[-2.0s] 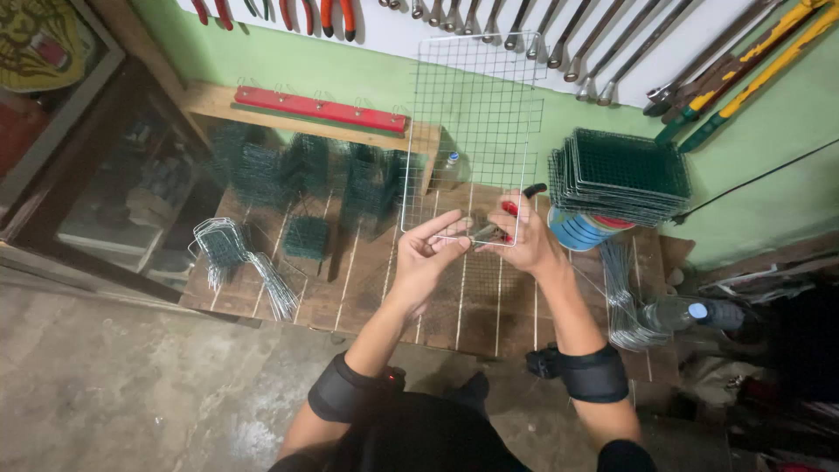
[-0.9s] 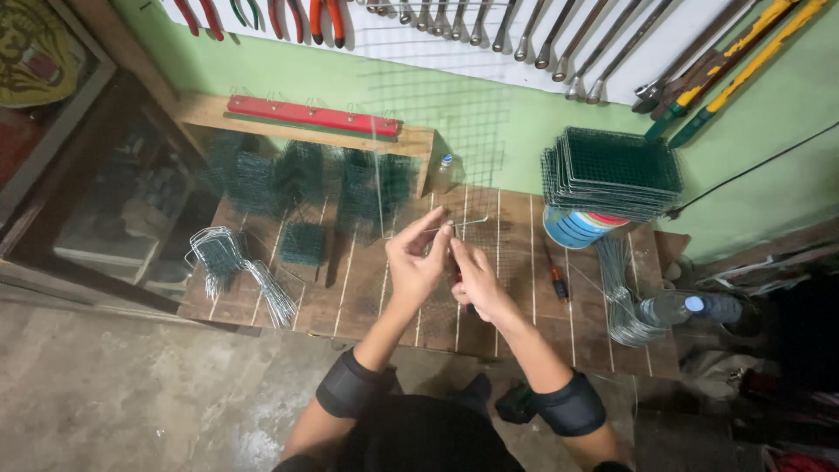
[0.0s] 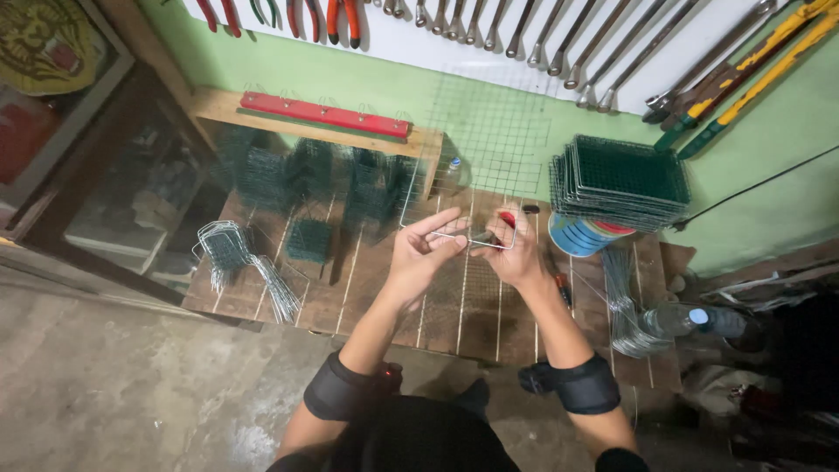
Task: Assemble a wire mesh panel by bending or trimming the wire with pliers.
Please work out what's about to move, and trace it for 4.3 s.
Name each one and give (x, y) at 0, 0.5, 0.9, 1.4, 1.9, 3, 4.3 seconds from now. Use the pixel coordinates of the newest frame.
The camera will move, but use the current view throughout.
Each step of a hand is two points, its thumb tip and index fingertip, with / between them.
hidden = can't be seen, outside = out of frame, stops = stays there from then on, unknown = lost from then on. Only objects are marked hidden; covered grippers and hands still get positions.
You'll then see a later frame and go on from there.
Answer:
wire mesh panel with metal frame: (478, 157) (482, 165) (471, 149) (449, 112) (506, 123) (540, 153) (546, 139)
red-handled pliers: (499, 227) (501, 230) (495, 234) (481, 257) (522, 242) (552, 259) (567, 255)
left hand: (460, 242)/(458, 211) (462, 243)/(462, 211) (458, 241)/(454, 209) (451, 230)/(448, 207) (477, 233)/(479, 216) (489, 242)/(488, 228) (501, 231)/(496, 211)
right hand: (469, 256)/(490, 228) (466, 252)/(490, 237) (460, 243)/(484, 240) (461, 252)/(472, 246) (507, 234)/(496, 232) (537, 248)/(525, 252) (552, 241)/(544, 248)

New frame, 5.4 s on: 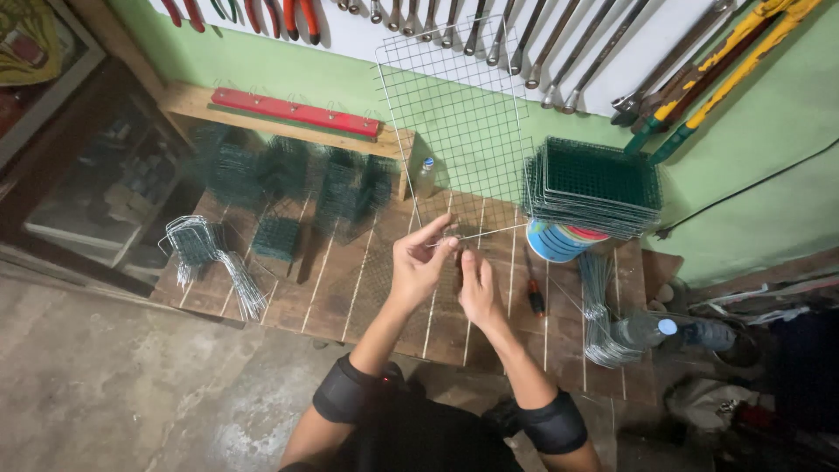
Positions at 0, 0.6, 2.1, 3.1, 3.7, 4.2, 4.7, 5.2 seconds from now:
wire mesh panel with metal frame: (456, 134) (487, 164) (496, 161) (488, 174) (502, 183) (506, 182) (498, 174) (464, 141)
red-handled pliers: (464, 269) (462, 272) (496, 240) (498, 240) (500, 242) (507, 251) (500, 264) (484, 260)
left hand: (454, 242)/(450, 214) (446, 246)/(456, 228) (462, 255)/(465, 227) (453, 246)/(456, 216) (457, 255)/(463, 226) (467, 261)/(469, 230) (468, 263)/(464, 228) (448, 261)/(443, 231)
right hand: (467, 253)/(452, 253) (471, 246)/(463, 273) (473, 259)/(489, 250) (466, 259)/(485, 235) (471, 260)/(495, 241) (474, 270)/(492, 252) (476, 268)/(495, 270) (455, 264)/(475, 251)

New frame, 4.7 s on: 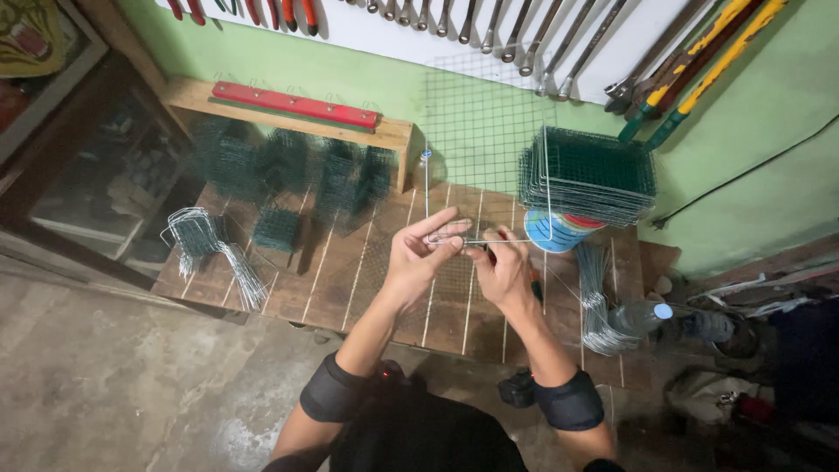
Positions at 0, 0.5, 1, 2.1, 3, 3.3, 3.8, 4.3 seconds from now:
wire mesh panel with metal frame: (488, 155) (454, 122) (406, 125) (429, 227) (407, 129) (411, 110) (402, 116) (416, 108)
red-handled pliers: (490, 244) (475, 240) (452, 255) (510, 250) (439, 238) (441, 232) (437, 229) (444, 234)
left hand: (458, 242)/(455, 209) (438, 241)/(434, 211) (404, 232)/(396, 200) (334, 213)/(355, 206) (382, 208)/(369, 180) (388, 212)/(391, 189) (392, 213)/(391, 193) (397, 217)/(396, 197)
right hand: (467, 247)/(486, 250) (446, 243)/(466, 232) (433, 251)/(445, 244) (520, 194)/(517, 209) (414, 229)/(418, 202) (419, 217)/(425, 211) (407, 221)/(420, 208) (413, 220)/(429, 214)

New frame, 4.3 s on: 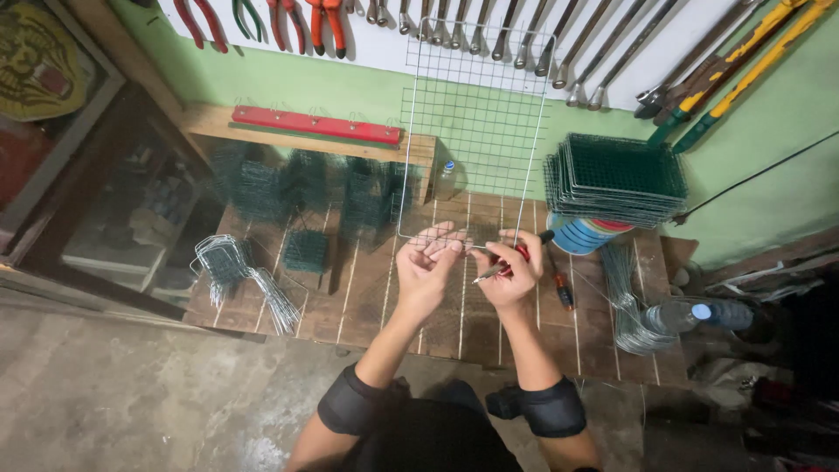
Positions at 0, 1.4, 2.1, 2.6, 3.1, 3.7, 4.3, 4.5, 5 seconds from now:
wire mesh panel with metal frame: (472, 138) (475, 123) (486, 123) (466, 127) (410, 123) (418, 122) (429, 122) (430, 122) (470, 137)
red-handled pliers: (507, 262) (522, 254) (525, 257) (509, 257) (476, 259) stops
left hand: (456, 246)/(451, 225) (472, 237)/(466, 214) (480, 245)/(474, 227) (470, 240)/(464, 219) (455, 234)/(445, 219) (453, 235)/(447, 218) (455, 234)/(449, 217) (458, 234)/(452, 219) (463, 232)/(461, 225)
right hand: (473, 249)/(492, 243) (493, 241)/(552, 215) (498, 246)/(527, 220) (512, 247)/(521, 217) (484, 249)/(484, 238) (478, 243)/(469, 240) (484, 243)/(471, 253) (487, 241)/(474, 269) (487, 238)/(475, 269)

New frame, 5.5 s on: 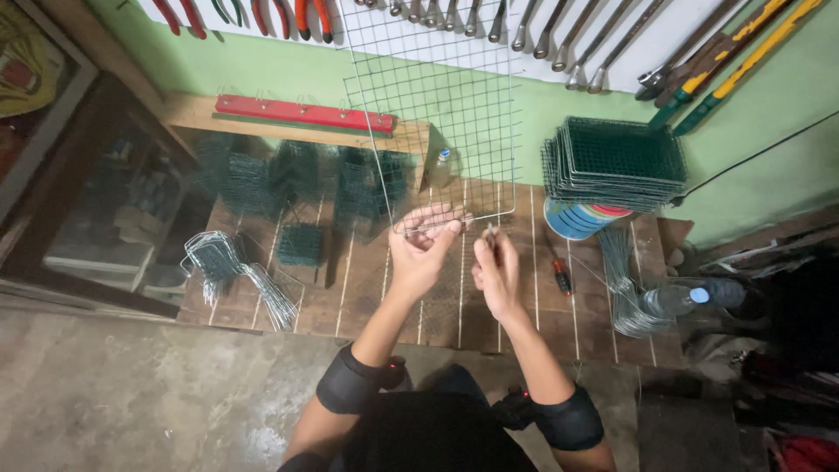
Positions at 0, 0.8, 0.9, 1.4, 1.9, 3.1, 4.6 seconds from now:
wire mesh panel with metal frame: (438, 108) (473, 117) (472, 128) (484, 127) (487, 126) (506, 119) (510, 119)
red-handled pliers: (493, 246) (519, 245) (519, 244) (504, 252) (508, 252) (519, 255) (521, 260)
left hand: (454, 227)/(448, 208) (462, 232)/(438, 190) (442, 226)/(402, 181) (447, 237)/(443, 202) (449, 235)/(445, 194) (459, 238)/(452, 198) (456, 232)/(445, 204)
right hand: (479, 241)/(479, 242) (497, 228)/(500, 232) (493, 229)/(497, 230) (490, 232)/(490, 233) (495, 231)/(497, 236) (503, 235)/(505, 240) (499, 244)/(505, 252)

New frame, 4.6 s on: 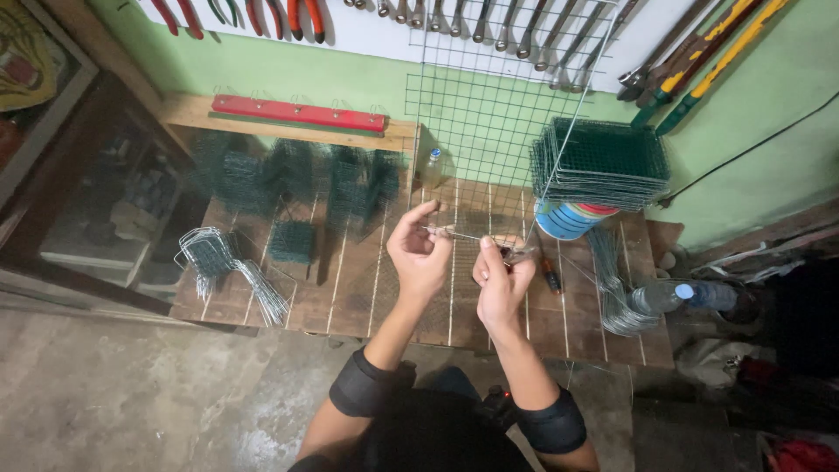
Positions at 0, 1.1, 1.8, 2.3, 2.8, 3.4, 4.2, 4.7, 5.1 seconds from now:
wire mesh panel with metal frame: (496, 118) (501, 120) (496, 131) (457, 143) (488, 159) (497, 171) (551, 175) (547, 180) (564, 178)
red-handled pliers: (507, 257) (511, 258) (511, 258) (513, 261) (524, 252) (540, 242) (561, 244) (557, 250) (557, 250)
left hand: (444, 229)/(433, 202) (437, 230)/(442, 201) (449, 240)/(441, 202) (425, 243)/(413, 205) (425, 238)/(418, 203) (413, 217)/(397, 181) (473, 243)/(473, 215) (479, 238)/(471, 212) (471, 226)/(466, 211)
right hand: (486, 240)/(492, 249) (491, 240)/(496, 247) (490, 242)/(491, 250) (502, 244)/(489, 244) (507, 241)/(500, 240) (536, 220)/(521, 219) (560, 225)/(557, 233) (556, 230)/(557, 241) (555, 231)/(549, 235)

